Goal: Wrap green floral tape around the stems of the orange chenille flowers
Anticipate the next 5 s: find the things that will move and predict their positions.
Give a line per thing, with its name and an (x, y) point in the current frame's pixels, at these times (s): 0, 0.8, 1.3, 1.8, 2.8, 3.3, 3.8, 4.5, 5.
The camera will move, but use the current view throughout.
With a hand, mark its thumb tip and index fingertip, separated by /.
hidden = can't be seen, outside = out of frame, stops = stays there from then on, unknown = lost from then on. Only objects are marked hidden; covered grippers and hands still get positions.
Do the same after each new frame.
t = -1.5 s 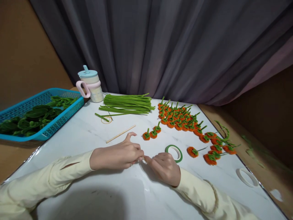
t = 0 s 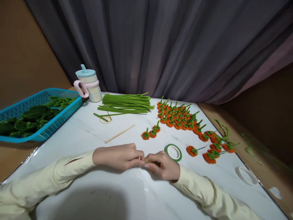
orange chenille flower: hidden (124, 167) (124, 170) (123, 178) (124, 177) (124, 176) (126, 174) (144, 160) (149, 170)
left hand: (143, 163)/(138, 167) (146, 165)/(141, 170) (146, 166)/(142, 177) (149, 176)/(142, 184) (148, 187)/(141, 192) (146, 192)/(139, 194) (143, 185)/(137, 194) (152, 148)/(159, 149) (145, 140)/(148, 138)
right hand: (145, 165)/(144, 168) (146, 166)/(144, 175) (147, 171)/(144, 178) (147, 180)/(150, 186) (154, 189)/(156, 193) (152, 193)/(159, 195) unknown

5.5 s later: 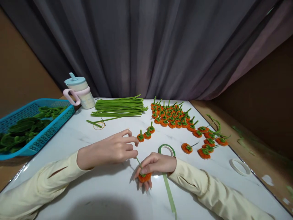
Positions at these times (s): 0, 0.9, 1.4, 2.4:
left hand: (134, 150)/(132, 158) (135, 158)/(128, 162) (135, 158)/(130, 165) (135, 158)/(127, 164)

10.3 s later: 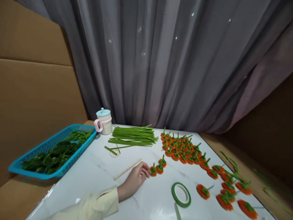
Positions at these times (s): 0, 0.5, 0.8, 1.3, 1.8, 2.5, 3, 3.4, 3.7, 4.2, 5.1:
orange chenille flower: (153, 172) (153, 172) (153, 172) (153, 172) (147, 166) (146, 166) (148, 170) (151, 174) (152, 173) (154, 180) (154, 182)
left hand: (147, 177)/(149, 172) (144, 178)/(149, 173) (143, 179)/(149, 170) (155, 177)/(157, 172) (153, 167)/(152, 168) (154, 170)/(153, 165) (156, 172)/(153, 172) (151, 181)/(155, 173) (156, 177)/(159, 171) (156, 187)/(156, 174) (155, 192)/(161, 188)

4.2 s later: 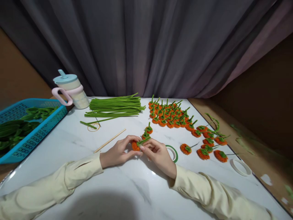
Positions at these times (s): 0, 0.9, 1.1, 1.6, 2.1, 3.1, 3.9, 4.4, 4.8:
orange chenille flower: (136, 146) (137, 148) (138, 151) (136, 152) (135, 149) (135, 149) (136, 153) stops
left hand: (138, 153)/(138, 141) (137, 157)/(143, 153) (138, 157)/(144, 152) (140, 158)/(140, 150) (139, 148)/(135, 149) (139, 143)/(139, 149) (141, 150)/(138, 155) (141, 147)/(136, 154) (140, 147)/(134, 155)
right hand: (140, 146)/(142, 149) (142, 148)/(142, 152) (142, 149)/(142, 152) (142, 150)/(142, 152) (141, 151)/(142, 154) (146, 152)/(141, 142) (147, 158)/(143, 154) (147, 155)/(142, 154) (149, 154)/(144, 154)

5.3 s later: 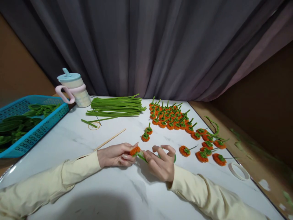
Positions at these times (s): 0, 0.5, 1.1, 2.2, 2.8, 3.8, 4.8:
orange chenille flower: (135, 151) (134, 153) (134, 157) (137, 148) (136, 144) (135, 145) (135, 147)
left hand: (140, 148)/(135, 154) (140, 149)/(136, 155) (142, 152)/(133, 157) (140, 145)/(138, 147) (138, 140)/(137, 144) (140, 142)/(136, 148) (136, 154)/(144, 146)
right hand: (147, 154)/(145, 158) (143, 161)/(139, 160) (140, 170)/(140, 169) (141, 149)/(143, 146) (143, 143)/(142, 147) (146, 150)/(140, 150) (140, 152)/(141, 157)

